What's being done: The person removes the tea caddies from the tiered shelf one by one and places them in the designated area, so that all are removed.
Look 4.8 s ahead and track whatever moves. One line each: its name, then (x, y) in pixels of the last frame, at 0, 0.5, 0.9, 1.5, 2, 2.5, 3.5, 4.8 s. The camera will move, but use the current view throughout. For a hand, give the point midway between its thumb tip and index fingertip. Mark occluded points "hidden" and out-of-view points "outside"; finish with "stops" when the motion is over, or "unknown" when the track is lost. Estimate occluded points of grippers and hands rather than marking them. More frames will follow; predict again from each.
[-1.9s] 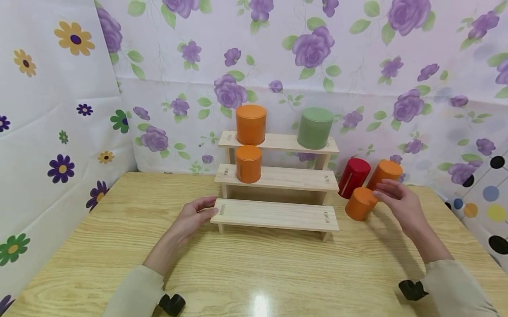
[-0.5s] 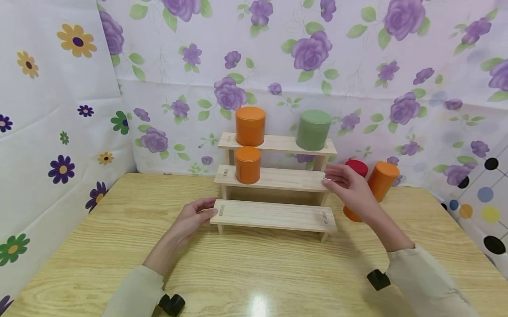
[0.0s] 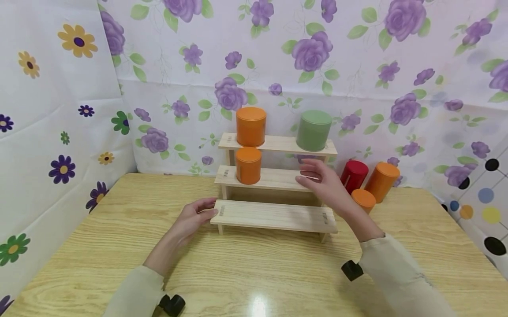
small orange tea caddy: (248, 166) (248, 166) (248, 166) (248, 166) (248, 166) (248, 166) (270, 168) (313, 170)
right hand: (295, 169) (274, 162) (261, 159) (250, 155) (247, 154) (247, 155) (271, 156) (311, 158)

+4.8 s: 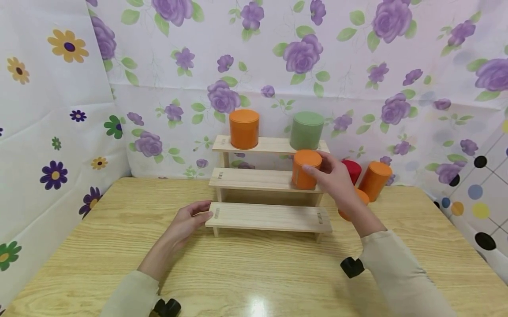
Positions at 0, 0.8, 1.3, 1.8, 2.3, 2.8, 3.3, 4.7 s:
small orange tea caddy: (306, 170) (336, 169) (353, 176) (369, 180) (383, 183) (389, 190) (388, 199) (384, 207)
right hand: (304, 159) (337, 157) (352, 165) (370, 168) (381, 171) (388, 179) (386, 189) (389, 195)

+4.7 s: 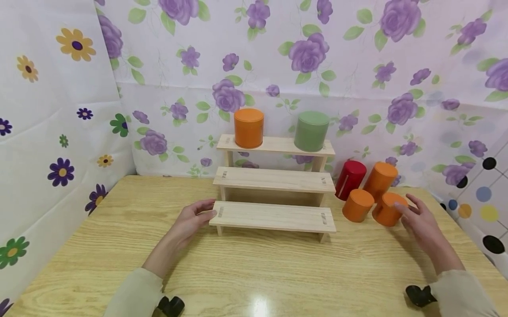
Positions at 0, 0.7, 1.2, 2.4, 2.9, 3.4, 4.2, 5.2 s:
right hand: (394, 196) (401, 176) (383, 159) (332, 123) (315, 123) (310, 125) (313, 122) (318, 126)

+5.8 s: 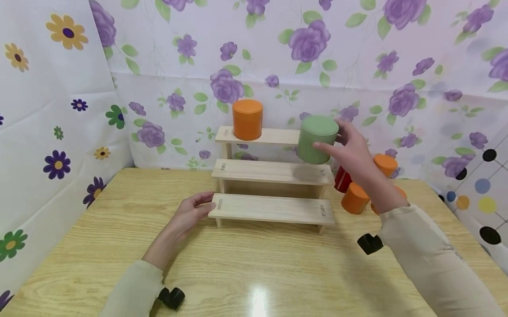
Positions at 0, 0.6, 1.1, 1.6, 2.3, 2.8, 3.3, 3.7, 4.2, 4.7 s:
green tea caddy: (317, 140) (321, 158) (330, 171) (342, 181) (362, 196) (367, 213) (369, 222) (370, 221) (367, 220) (375, 227)
right hand: (316, 132) (320, 149) (329, 161) (342, 173) (363, 189) (366, 203) (368, 213) (368, 215) (366, 214) (374, 204)

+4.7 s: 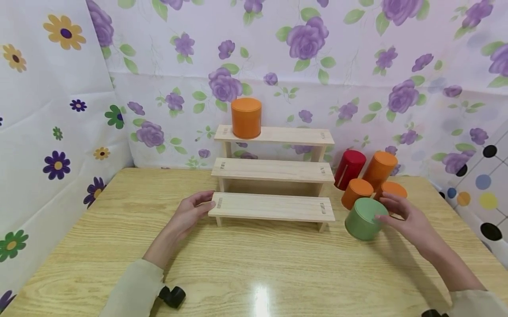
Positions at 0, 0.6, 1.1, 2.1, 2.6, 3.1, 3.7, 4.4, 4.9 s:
right hand: (373, 201) (364, 177) (339, 160) (300, 127) (277, 118) (260, 112) (248, 108) (245, 113) (250, 111)

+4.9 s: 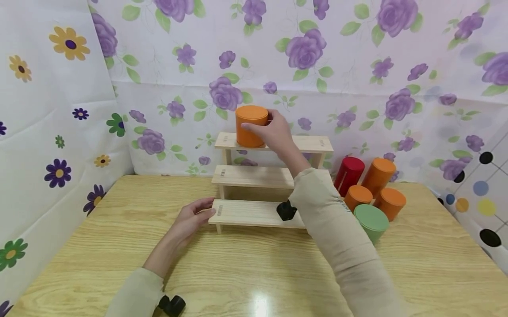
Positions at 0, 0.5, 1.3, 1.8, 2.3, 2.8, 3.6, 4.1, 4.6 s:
large orange tea caddy: (252, 127) (270, 140) (282, 167) (300, 175) (330, 178) (358, 180) (392, 188) (411, 200) (417, 214)
right hand: (250, 118) (267, 132) (280, 160) (297, 166) (329, 169) (356, 172) (393, 180) (409, 191) (414, 206)

